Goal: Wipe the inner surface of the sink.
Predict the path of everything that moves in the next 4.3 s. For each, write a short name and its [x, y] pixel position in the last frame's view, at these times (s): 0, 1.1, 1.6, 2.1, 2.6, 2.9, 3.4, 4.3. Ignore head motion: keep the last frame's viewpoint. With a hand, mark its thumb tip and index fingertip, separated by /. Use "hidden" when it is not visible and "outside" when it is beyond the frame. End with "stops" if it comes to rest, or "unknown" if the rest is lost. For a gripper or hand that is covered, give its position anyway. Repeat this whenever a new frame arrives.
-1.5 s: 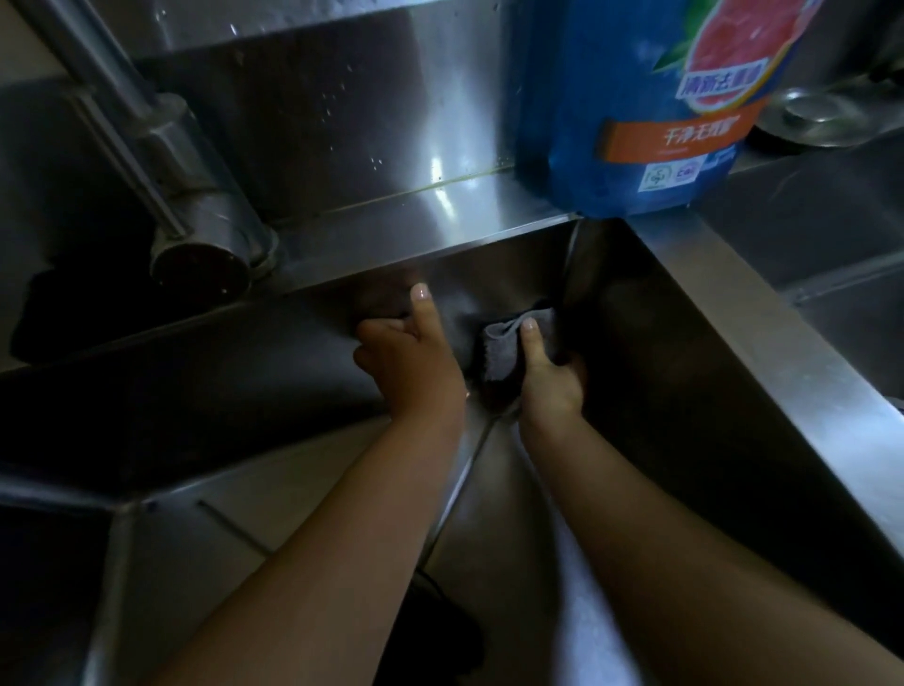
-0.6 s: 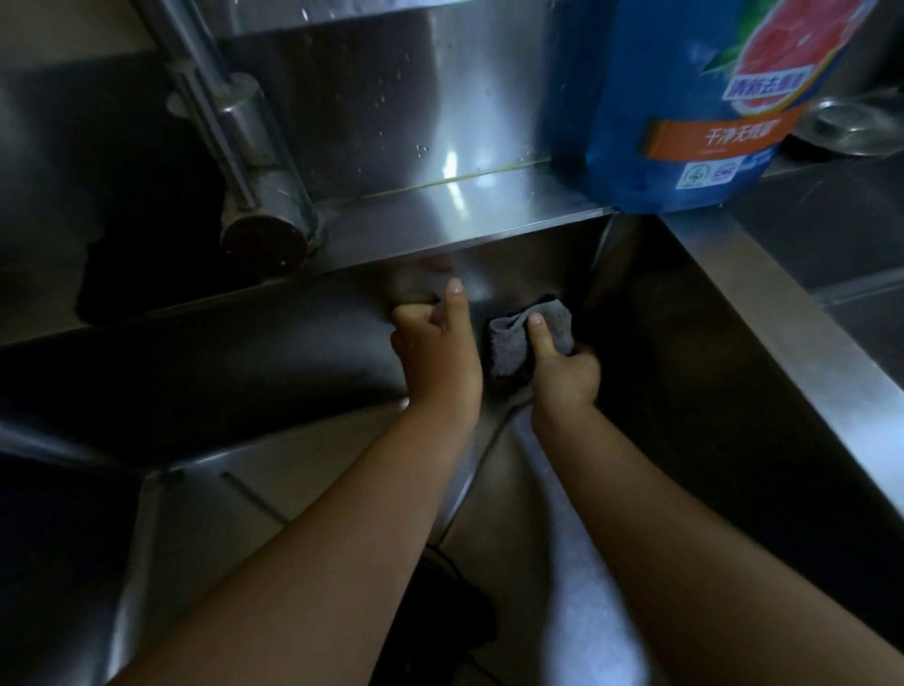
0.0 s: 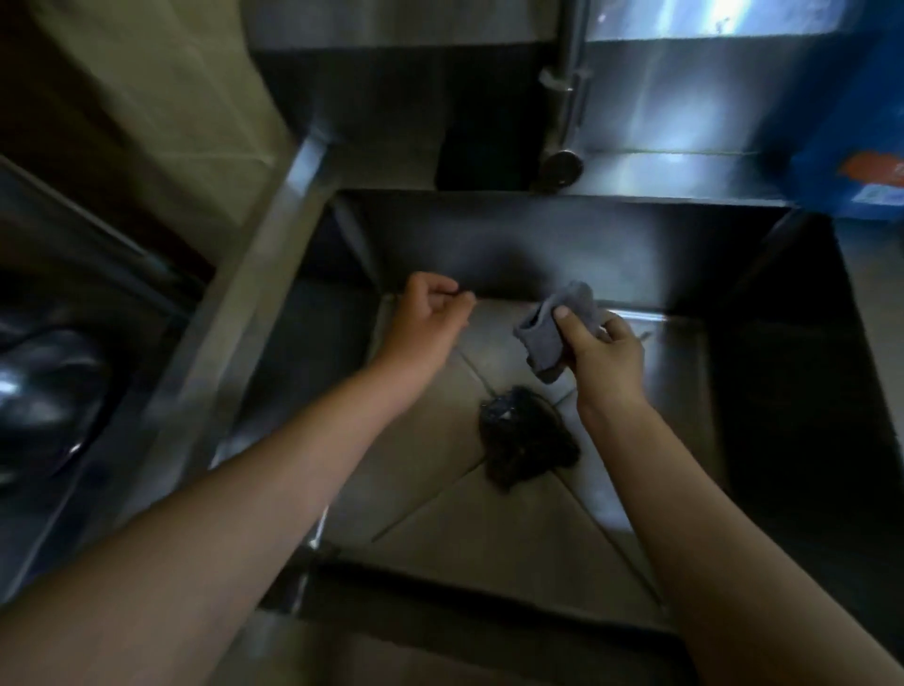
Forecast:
gray rag: [552, 331] [315, 290] [328, 294] [323, 310] [331, 281] [344, 284] [321, 303] [365, 324]
left hand: [464, 292]/[455, 286] [276, 227]/[282, 205] [296, 224]/[296, 212] [295, 228]/[297, 217] [301, 230]/[311, 205] [307, 233]/[317, 199] [301, 228]/[316, 200] [307, 237]/[315, 203]
right hand: [558, 312]/[567, 316] [326, 298]/[318, 266] [360, 270]/[338, 271] [329, 271]/[339, 261] [332, 245]/[347, 238] [347, 248]/[358, 246] [325, 264]/[339, 255] [373, 300]/[370, 301]

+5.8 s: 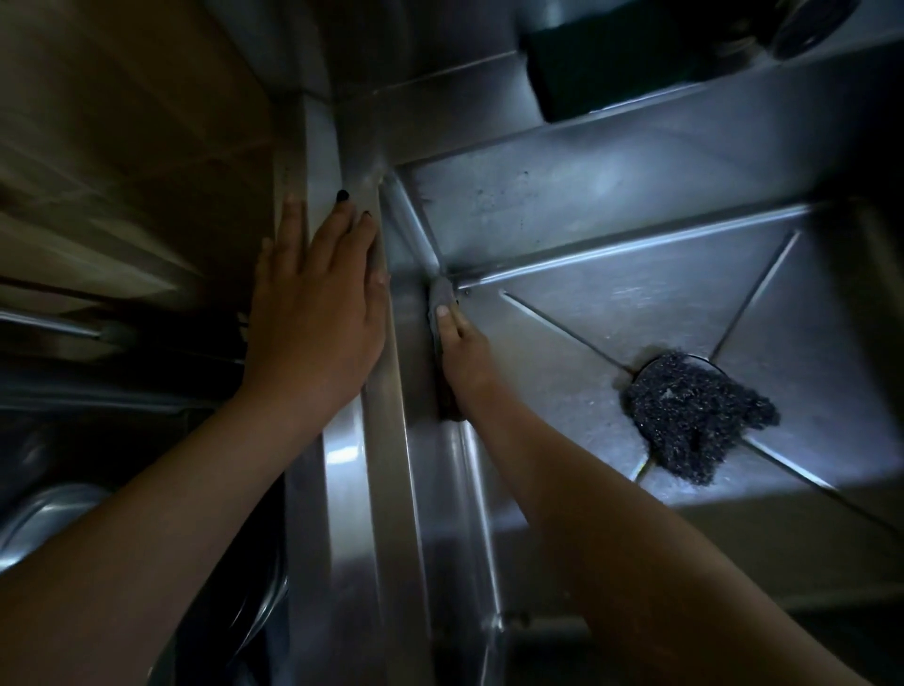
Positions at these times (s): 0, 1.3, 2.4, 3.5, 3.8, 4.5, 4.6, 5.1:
gray rag: [442, 344] [409, 441] [419, 441] [451, 428] [438, 460] [445, 456] [450, 457] [491, 483]
left hand: [375, 264]/[361, 208] [374, 388]/[375, 318] [378, 387]/[373, 326] [380, 386]/[371, 332] [378, 387]/[370, 333] [379, 386]/[369, 333] [382, 389]/[371, 333] [374, 383]/[376, 335]
right hand: [440, 310]/[442, 301] [422, 409]/[420, 356] [423, 393]/[414, 351] [455, 397]/[459, 369] [445, 419]/[447, 387] [444, 403]/[451, 390] [446, 404]/[452, 397] [495, 418]/[465, 446]

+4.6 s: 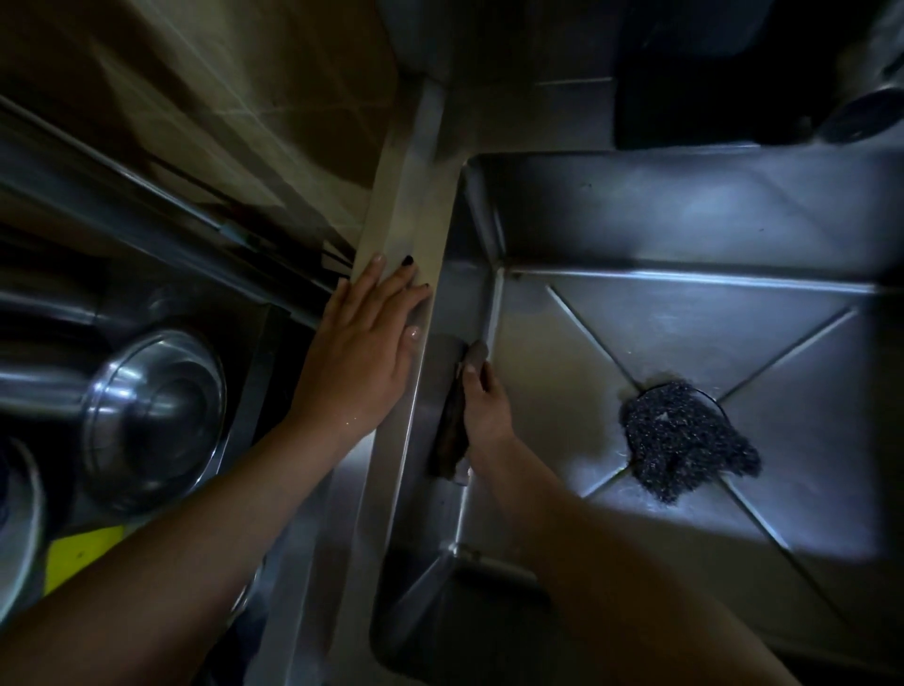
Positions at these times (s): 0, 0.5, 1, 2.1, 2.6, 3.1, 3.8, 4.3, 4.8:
gray rag: [458, 407] [480, 432] [455, 505] [434, 483] [424, 527] [455, 502] [441, 520] [450, 514] [456, 496]
left hand: [415, 321]/[421, 281] [411, 317]/[424, 283] [382, 423]/[403, 383] [385, 450]/[400, 405] [386, 452]/[400, 405] [384, 449]/[401, 404] stops
right hand: [467, 363]/[475, 360] [500, 383]/[469, 396] [475, 447]/[441, 441] [445, 440]/[459, 415] [417, 485]/[436, 447] [443, 470]/[463, 436] [429, 489]/[448, 447] [439, 485]/[451, 464] [446, 469]/[465, 448]

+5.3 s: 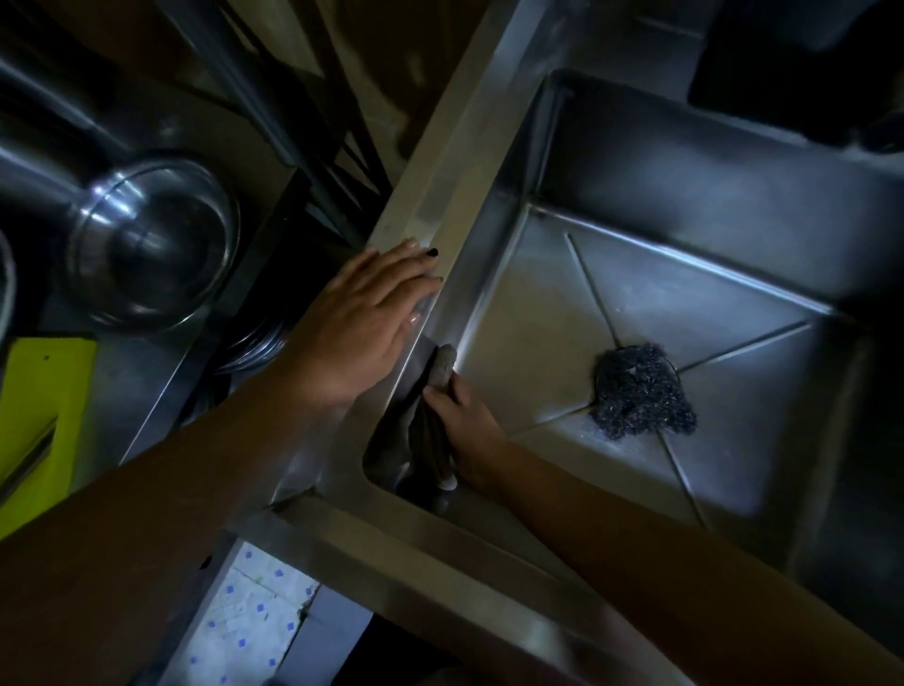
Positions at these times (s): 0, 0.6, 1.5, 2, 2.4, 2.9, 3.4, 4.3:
gray rag: [436, 419] [465, 383] [605, 393] [773, 435] [777, 343] [801, 241] [807, 205] [782, 225]
left hand: [415, 307]/[431, 279] [424, 314]/[440, 277] [547, 287]/[569, 255] [693, 330]/[726, 305] [723, 289]/[734, 253] [749, 203]/[744, 211] [768, 154]/[757, 171] [779, 164]/[752, 170]
right hand: [419, 388]/[427, 369] [478, 338]/[474, 336] [662, 352]/[639, 327] [839, 398]/[830, 376] [836, 317]/[820, 300] [848, 208]/[878, 218] [850, 176]/[884, 202] [814, 206]/[854, 226]

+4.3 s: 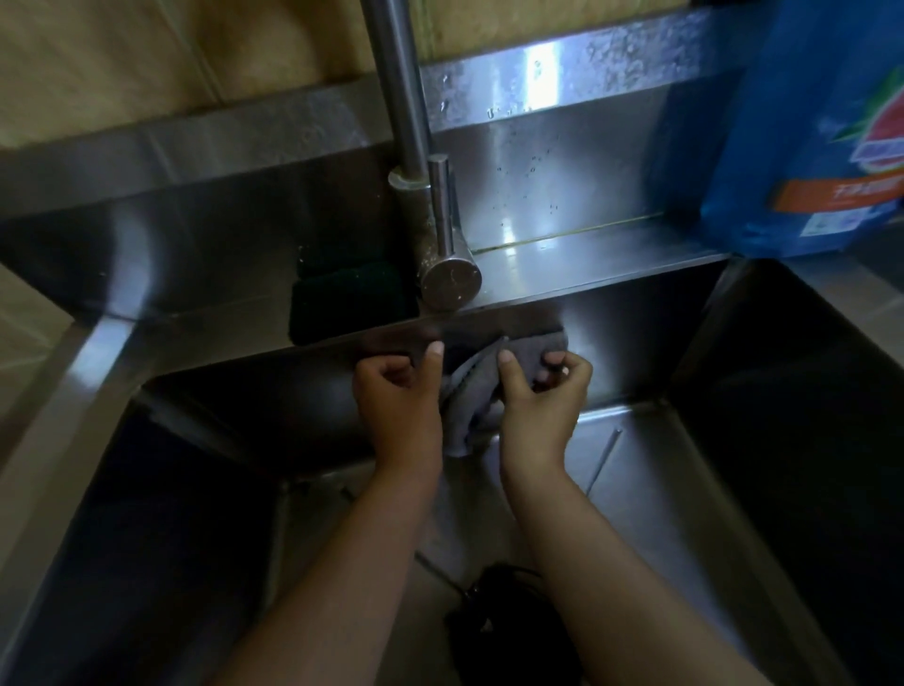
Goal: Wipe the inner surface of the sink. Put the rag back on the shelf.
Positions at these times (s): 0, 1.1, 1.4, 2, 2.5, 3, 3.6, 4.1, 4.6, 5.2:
gray rag: [487, 382] [579, 367] [590, 339] [583, 370] [609, 462] outside hidden hidden hidden hidden
left hand: [433, 341]/[410, 359] [507, 354]/[491, 368] [528, 336]/[520, 353] [484, 378]/[482, 396] [472, 464]/[472, 496] outside unknown
right hand: [499, 352]/[538, 352] [593, 342]/[640, 339] [587, 315]/[638, 312] [590, 341]/[635, 339] [601, 427]/[657, 396] [675, 673]/[800, 600] unknown

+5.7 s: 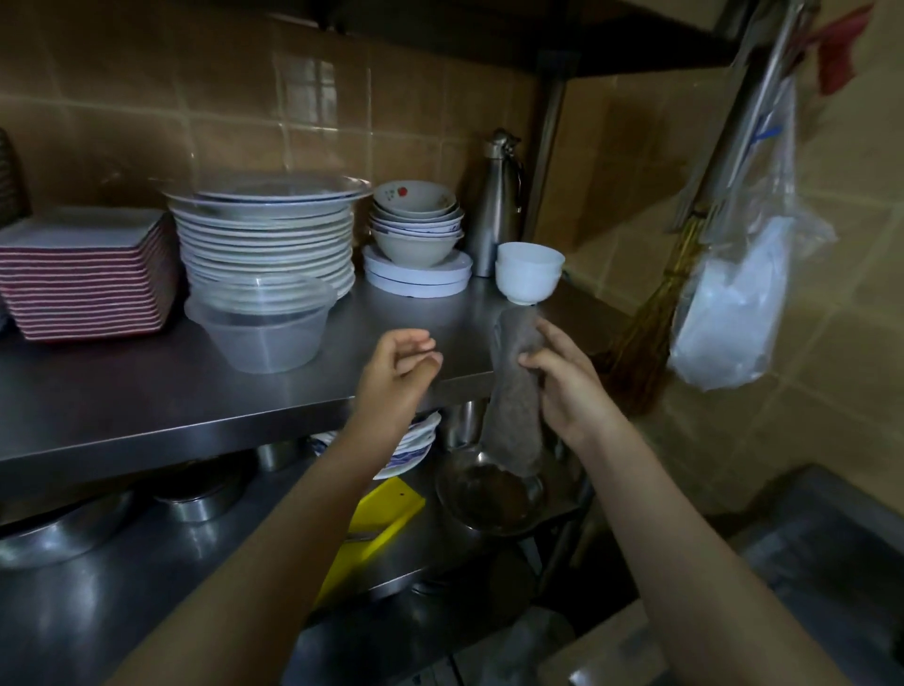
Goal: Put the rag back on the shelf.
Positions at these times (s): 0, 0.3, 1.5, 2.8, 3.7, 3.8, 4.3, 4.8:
gray rag: [514, 390] [500, 364] [511, 310] [515, 297] [547, 304] [553, 301] [529, 344] [517, 355]
left hand: [436, 356]/[430, 336] [453, 319]/[450, 299] [511, 262]/[514, 251] [513, 261]/[515, 248] [541, 267]/[542, 263] [543, 258]/[533, 264] [502, 307]/[486, 307] [479, 320]/[464, 311]
right hand: [514, 359]/[526, 318] [503, 335]/[506, 304] [511, 289]/[512, 242] [518, 277]/[537, 268] [564, 282]/[580, 265] [577, 270]/[587, 259] [544, 308]/[553, 293] [518, 324]/[530, 307]

